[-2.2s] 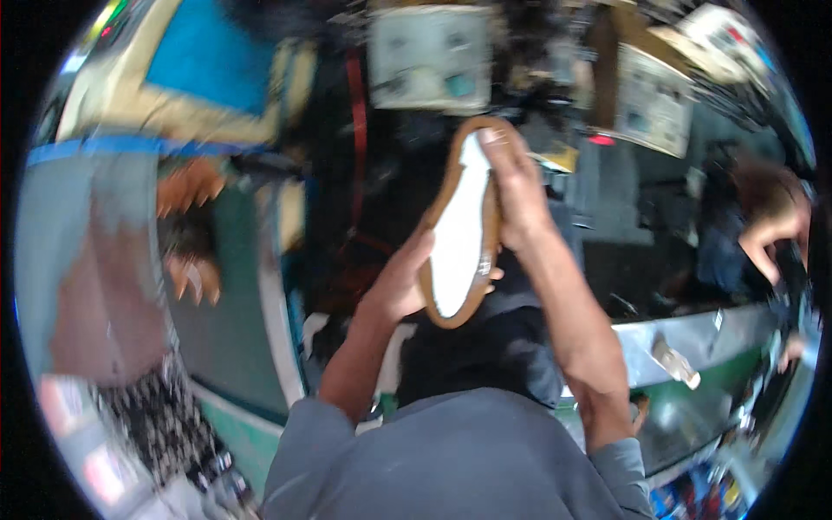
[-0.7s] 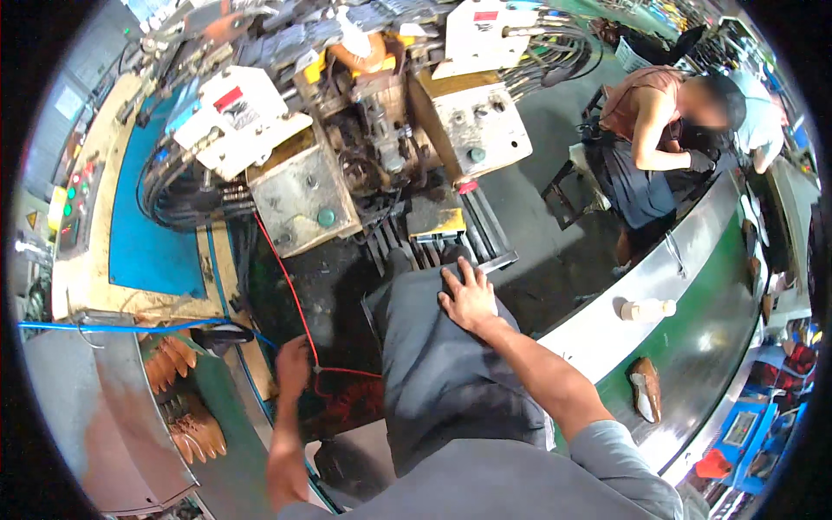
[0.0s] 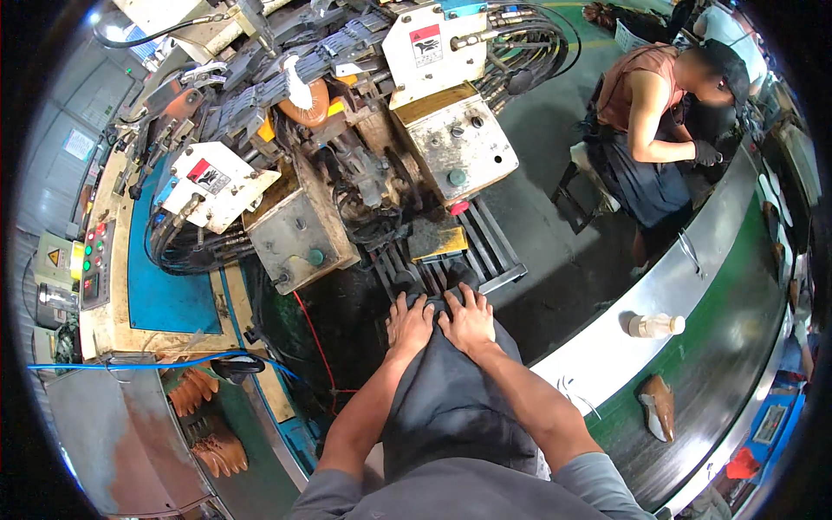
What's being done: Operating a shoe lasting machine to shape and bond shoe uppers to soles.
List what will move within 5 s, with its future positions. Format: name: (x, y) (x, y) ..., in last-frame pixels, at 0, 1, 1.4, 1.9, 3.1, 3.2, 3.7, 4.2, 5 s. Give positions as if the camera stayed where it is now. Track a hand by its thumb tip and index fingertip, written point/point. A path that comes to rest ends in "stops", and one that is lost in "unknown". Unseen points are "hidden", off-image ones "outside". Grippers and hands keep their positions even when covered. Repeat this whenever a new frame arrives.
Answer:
brown shoe with white insole: (303, 95) (303, 95) (318, 128) (322, 165) hidden hidden hidden hidden hidden
brown shoe with white insole: (658, 408) (658, 408) (658, 408) (658, 408) (658, 408) (658, 408) (658, 408) (658, 408) (604, 434)
left hand: (431, 308)/(423, 296) (367, 270)/(369, 266) (287, 133)/(308, 139) (303, 152)/(329, 150) (282, 396)/(269, 382) (336, 391)/(328, 373) (446, 335)/(454, 326) (510, 362)/(517, 357) (535, 362)/(542, 344)
right hand: (443, 317)/(449, 293) (434, 318)/(440, 295) (438, 314)/(444, 293) (442, 312)/(448, 294) (527, 350)/(529, 333) (542, 385)/(552, 371) (691, 422)/(742, 410) (684, 412)/(718, 394) (592, 454)/(600, 449)

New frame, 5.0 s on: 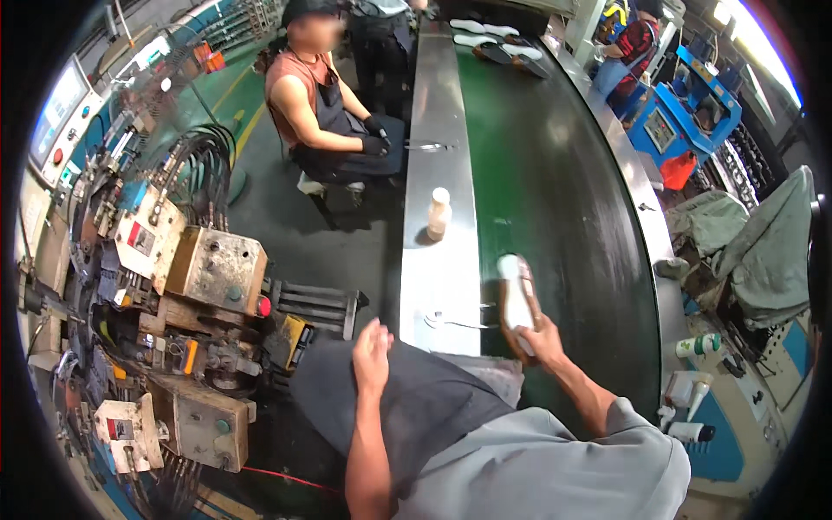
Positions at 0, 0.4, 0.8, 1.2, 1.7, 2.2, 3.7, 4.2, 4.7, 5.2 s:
brown shoe with white insole: (519, 307) (368, 381) (372, 407) (358, 425) (344, 440) (345, 440) (350, 438) (348, 424) (171, 338) (154, 341)
left hand: (385, 336)/(379, 322) (310, 351)/(309, 338) (321, 385)/(318, 375) (314, 410)/(313, 404) (301, 438)/(305, 434) (303, 429)/(306, 426) (302, 426)/(310, 426) (298, 426)/(296, 414) (318, 392)/(305, 388) (306, 401)/(292, 395)
right hand: (523, 327)/(530, 316) (398, 411)/(389, 363) (379, 423)/(364, 382) (411, 448)/(364, 426) (397, 452)/(357, 460) (398, 449)/(359, 460) (398, 451)/(363, 459) (395, 438)/(356, 443) (221, 360)/(176, 360) (188, 373)/(159, 368)

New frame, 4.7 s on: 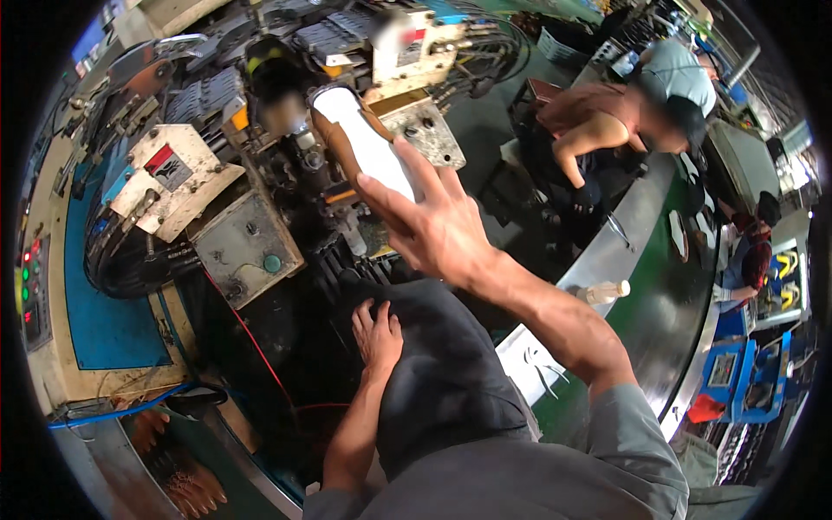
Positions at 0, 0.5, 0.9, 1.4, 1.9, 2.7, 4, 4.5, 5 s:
brown shoe with white insole: (364, 153) (309, 125) (306, 125) (310, 126) (310, 125) (293, 132) (274, 60) (286, 74) (286, 74)
left hand: (395, 318)/(387, 304) (376, 314)/(370, 299) (363, 314)/(359, 300) (366, 310)/(358, 293) (374, 302)/(363, 297) (367, 316)/(355, 300) (378, 317)/(368, 296) unknown
right hand: (404, 233)/(363, 185) (318, 194)/(292, 156) (317, 188)/(290, 151) (311, 189)/(282, 162) (306, 194)/(281, 162) (283, 173)/(292, 147) (259, 92)/(257, 67) (501, 352)/(503, 335) (516, 431)/(517, 422)

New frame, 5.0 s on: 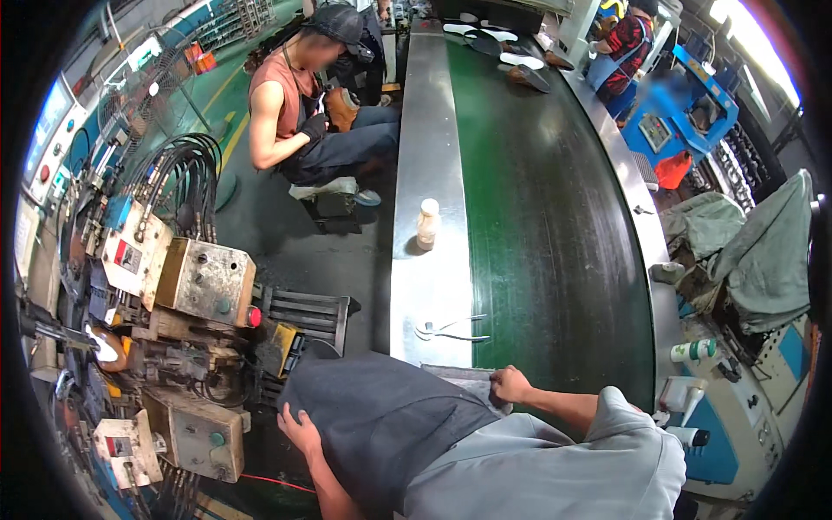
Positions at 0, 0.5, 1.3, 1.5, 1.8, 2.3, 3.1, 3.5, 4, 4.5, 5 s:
brown shoe with white insole: (107, 348) (107, 348) (107, 348) (107, 348) (107, 348) (107, 348) (135, 366) (157, 379) (297, 403) (318, 396) (347, 399)
left hand: (297, 415)/(280, 407) (322, 469)/(315, 464) (365, 458)/(359, 451) (388, 485)/(381, 480) (295, 444)/(281, 441) (258, 434)/(253, 431) (119, 373)/(134, 358) (148, 380)/(156, 365) (296, 407)/(280, 382) (307, 401)/(332, 377) (341, 404)/(332, 373)
right hand: (493, 385)/(489, 377) (479, 401)/(481, 379) (454, 381)/(450, 373) (405, 360)/(407, 353) (321, 399)/(302, 377) (334, 398)/(312, 378) (328, 402)/(310, 381) (302, 385)/(297, 368) (273, 356)/(266, 333) (346, 225)/(334, 211) (329, 359)/(317, 326)

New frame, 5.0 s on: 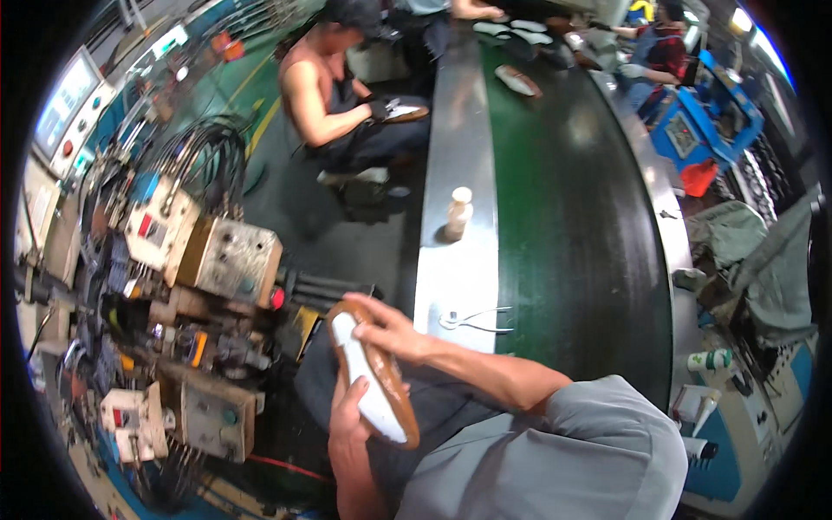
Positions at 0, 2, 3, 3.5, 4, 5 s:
brown shoe with white insole: (372, 374) (338, 398) (345, 413) (342, 406) (373, 382) (298, 454)
metal lasting pliers: (471, 321) (478, 320) (315, 369) (428, 312) (486, 298) (486, 298)
left hand: (363, 380)/(356, 348) (354, 400)/(340, 386) (359, 425)/(335, 398) (353, 428)/(352, 394) (370, 416)/(413, 378) (340, 445)/(313, 419)
right hand: (355, 333)/(345, 298) (494, 317)/(488, 320) (353, 376)/(350, 363) (439, 330)/(445, 318) (392, 296)/(373, 290) (339, 425)/(331, 393)

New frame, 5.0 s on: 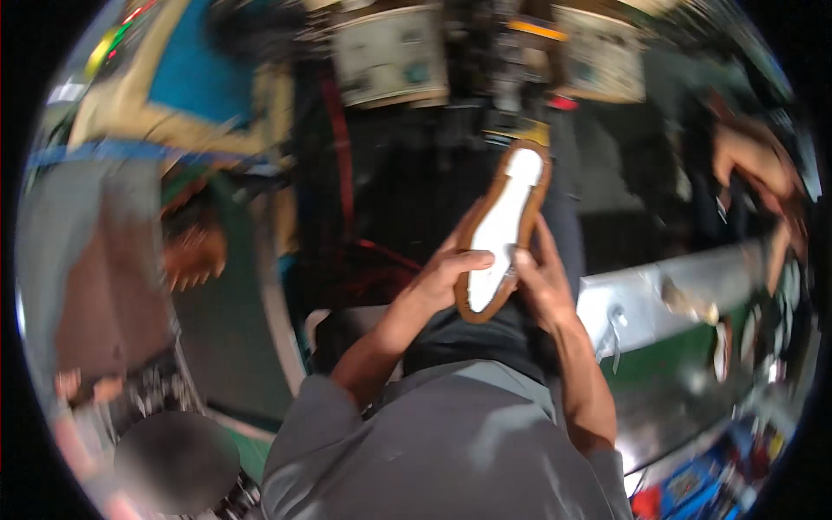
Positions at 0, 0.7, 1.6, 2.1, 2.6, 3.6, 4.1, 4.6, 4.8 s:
brown shoe with white insole: (502, 231) (221, 224) stops
black shoe with white insole: hidden (268, 181) (268, 181) (255, 190) (336, 238) (535, 212) (511, 244) (520, 223) (514, 238)
left hand: (488, 259)/(487, 201) (253, 254)/(239, 232) (251, 216)/(238, 216) (260, 186)/(237, 201) (354, 262)/(328, 237) (538, 181)/(555, 152) (536, 280)/(553, 209) (538, 269)/(545, 187) (535, 227)/(528, 155)
right hand: (516, 251)/(526, 216) (561, 221)/(556, 216) (557, 203)/(552, 204) (556, 202)/(548, 203) (526, 213)/(517, 209) (534, 265)/(580, 207) (517, 252)/(559, 199) (525, 253)/(564, 189) (516, 284)/(539, 227)

